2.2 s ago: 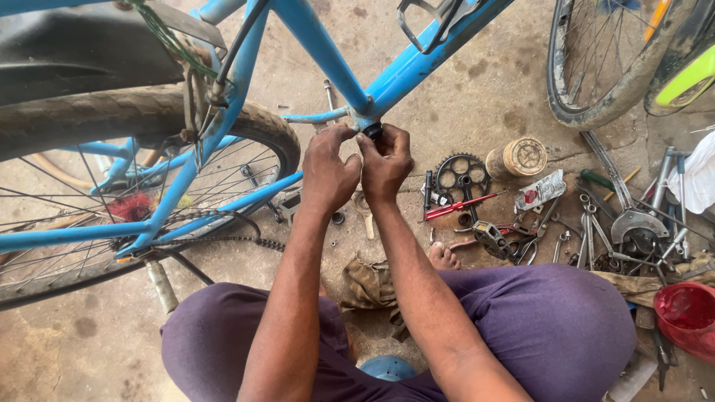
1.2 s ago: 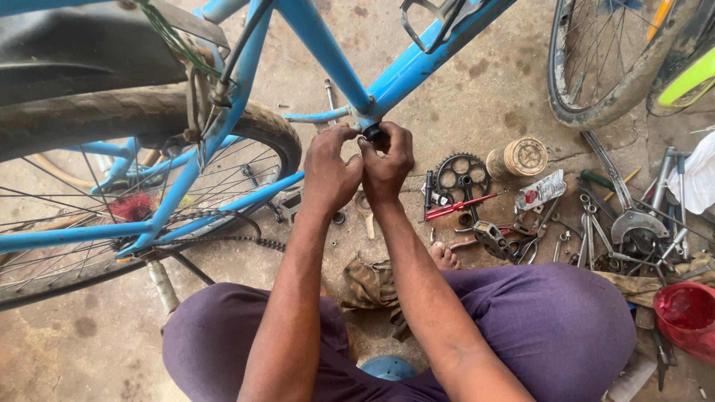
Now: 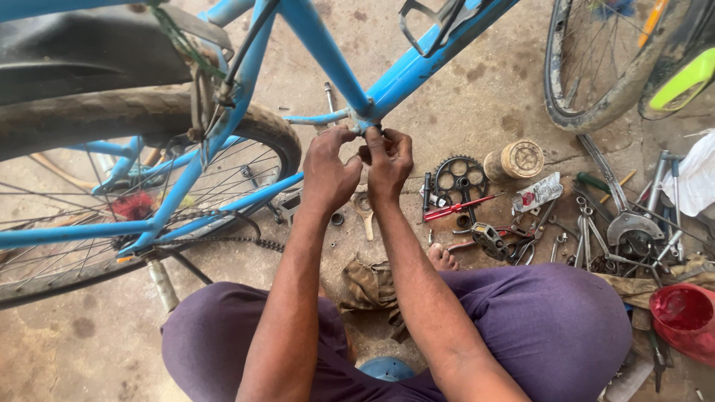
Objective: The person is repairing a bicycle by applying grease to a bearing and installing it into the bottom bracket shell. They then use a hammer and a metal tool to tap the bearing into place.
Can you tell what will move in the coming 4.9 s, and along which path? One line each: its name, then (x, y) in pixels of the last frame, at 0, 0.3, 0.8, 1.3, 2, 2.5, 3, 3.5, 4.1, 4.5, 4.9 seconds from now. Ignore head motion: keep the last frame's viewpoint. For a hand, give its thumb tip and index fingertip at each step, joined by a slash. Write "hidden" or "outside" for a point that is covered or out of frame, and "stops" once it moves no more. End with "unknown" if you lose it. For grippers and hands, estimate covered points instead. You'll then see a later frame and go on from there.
black T-handle socket tool: hidden hidden hidden hidden hidden hidden hidden hidden (523, 313) (466, 226) (420, 226)
left hand: (353, 158)/(352, 136) (354, 157)/(351, 136) (350, 158)/(348, 130) (342, 156)/(339, 130) (424, 153)/(421, 142) (493, 203)/(497, 189) (434, 222)/(436, 209) (442, 216)/(441, 204) (404, 207)/(402, 193) (482, 197)/(484, 201) (436, 225)/(434, 223)
right hand: (370, 131)/(383, 131) (368, 130)/(380, 129) (359, 138)/(373, 130) (384, 187)/(397, 184) (428, 171)/(441, 160) (664, 248)/(679, 229) (536, 296)/(550, 271) (538, 307)/(562, 314) (538, 308)/(550, 305) (493, 257)/(492, 240) (618, 218)/(621, 218)

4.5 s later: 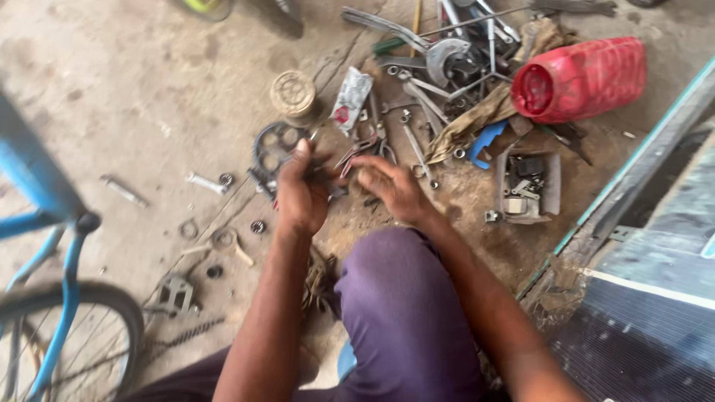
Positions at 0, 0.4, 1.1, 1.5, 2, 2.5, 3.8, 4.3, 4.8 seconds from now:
black T-handle socket tool: (322, 176) (296, 206) (277, 242) (199, 273) (162, 278) (179, 283) (206, 221) (193, 191) (190, 186)
steel-handled claw hammer: (452, 20) (452, 20) (436, 29) (383, 43) (232, 83) (299, 277) (259, 298) stops
left hand: (301, 147)/(316, 144) (305, 195)/(312, 190) (288, 233)/(292, 229) (163, 257)/(210, 245) (110, 270)/(162, 233) (126, 288)/(164, 259) (187, 223)/(221, 230) (169, 229)/(149, 234) (177, 236)/(156, 235)
right hand: (368, 179)/(361, 163) (465, 36)/(468, 33) (448, 57)/(450, 50) unknown

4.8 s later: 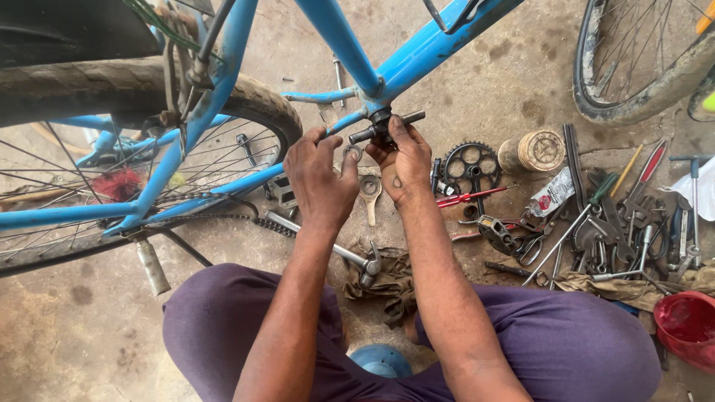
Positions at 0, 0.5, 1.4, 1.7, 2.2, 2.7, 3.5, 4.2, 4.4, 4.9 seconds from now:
left hand: (350, 157)/(338, 142) (360, 158)/(346, 143) (357, 160)/(345, 143) (357, 160)/(345, 143) (358, 160)/(345, 142) (363, 150)/(344, 132) (376, 122)/(365, 113) (353, 129)/(349, 122) (360, 136)/(358, 131) (361, 140)/(358, 129)
right hand: (396, 119)/(388, 122) (393, 118)/(390, 122) (398, 111)/(389, 117) (395, 112)/(390, 116) (401, 112)/(388, 116) (374, 128)/(378, 110) (402, 134)/(378, 125) (395, 119)/(383, 114) (402, 114)/(386, 117) (386, 134)/(391, 121)

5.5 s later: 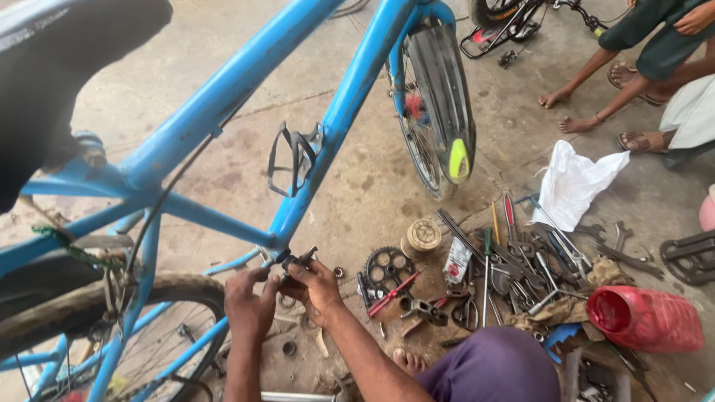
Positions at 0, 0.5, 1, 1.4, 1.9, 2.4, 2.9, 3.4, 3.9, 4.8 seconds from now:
black T-handle socket tool: (297, 264) (296, 266) (292, 267) (290, 265) (288, 266) (287, 267) (286, 267) (286, 267) (286, 268) (323, 246)
left hand: (275, 279)/(266, 273) (273, 279)/(265, 273) (272, 282)/(264, 274) (268, 280)/(261, 274) (267, 281)/(261, 274) (267, 281)/(261, 274) (267, 281)/(261, 274) (265, 277)/(260, 274) (265, 276)/(259, 272) (256, 260)/(250, 253)
right hand: (294, 268)/(292, 263) (293, 266)/(294, 264) (288, 269)/(289, 267) (285, 268)/(286, 265) (284, 270)/(285, 268) (283, 271)/(284, 269) (283, 271)/(283, 269) (283, 269)/(282, 268) (283, 269)/(283, 268) (329, 241)/(323, 239)

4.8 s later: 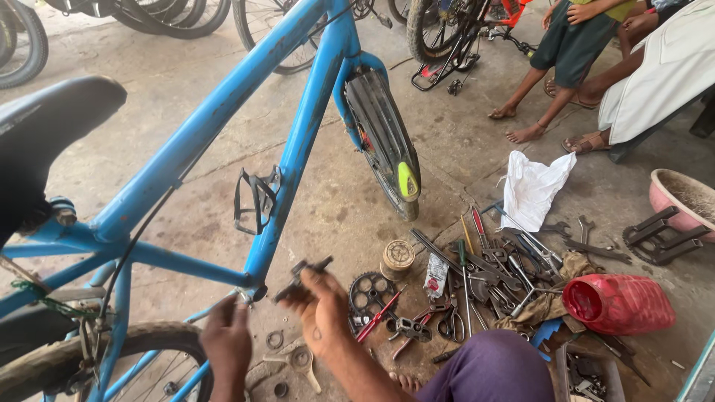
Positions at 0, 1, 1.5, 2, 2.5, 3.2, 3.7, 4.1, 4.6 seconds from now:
black T-handle socket tool: (302, 277) (292, 287) (290, 288) (290, 288) (288, 292) (287, 301) stops
left hand: (240, 303)/(234, 296) (238, 312)/(231, 305) (229, 313)/(221, 306) (234, 311)/(227, 306) (235, 310)/(231, 306) (239, 312)/(233, 307) (240, 311)/(233, 306) (242, 311)/(236, 306) (258, 311)/(248, 304)
right hand: (306, 271)/(301, 271) (298, 281)/(295, 280) (294, 282)/(291, 282) (292, 283)/(290, 284) (288, 289)/(289, 287) (285, 296)/(288, 295) (284, 297)/(286, 298) (285, 299)/(287, 299) (283, 309)/(287, 297)

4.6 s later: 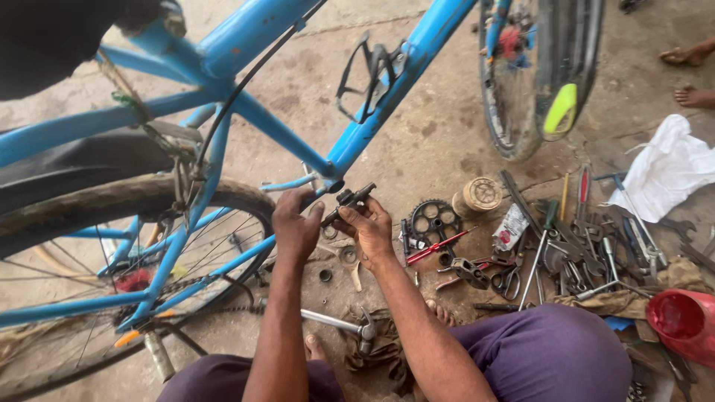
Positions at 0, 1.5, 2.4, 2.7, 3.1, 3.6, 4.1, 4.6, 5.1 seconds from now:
black T-handle socket tool: (347, 202) (343, 202) (349, 199) (349, 197) (349, 198) (345, 201) (348, 200) (331, 189) (338, 204)
left hand: (320, 202)/(312, 192) (327, 217)/(318, 205) (321, 218)/(319, 203) (328, 216)/(321, 203) (325, 214)/(319, 203) (316, 210)/(315, 201) (323, 208)/(314, 199) (346, 174)/(326, 194) (334, 182)/(312, 192)
right hand: (343, 208)/(349, 198) (354, 200)/(346, 201) (327, 216)/(346, 202) (327, 213)/(346, 196) (330, 211)/(345, 199) (354, 192)/(347, 192) (338, 212)/(354, 181) (357, 207)/(324, 202) (347, 195)/(335, 192)

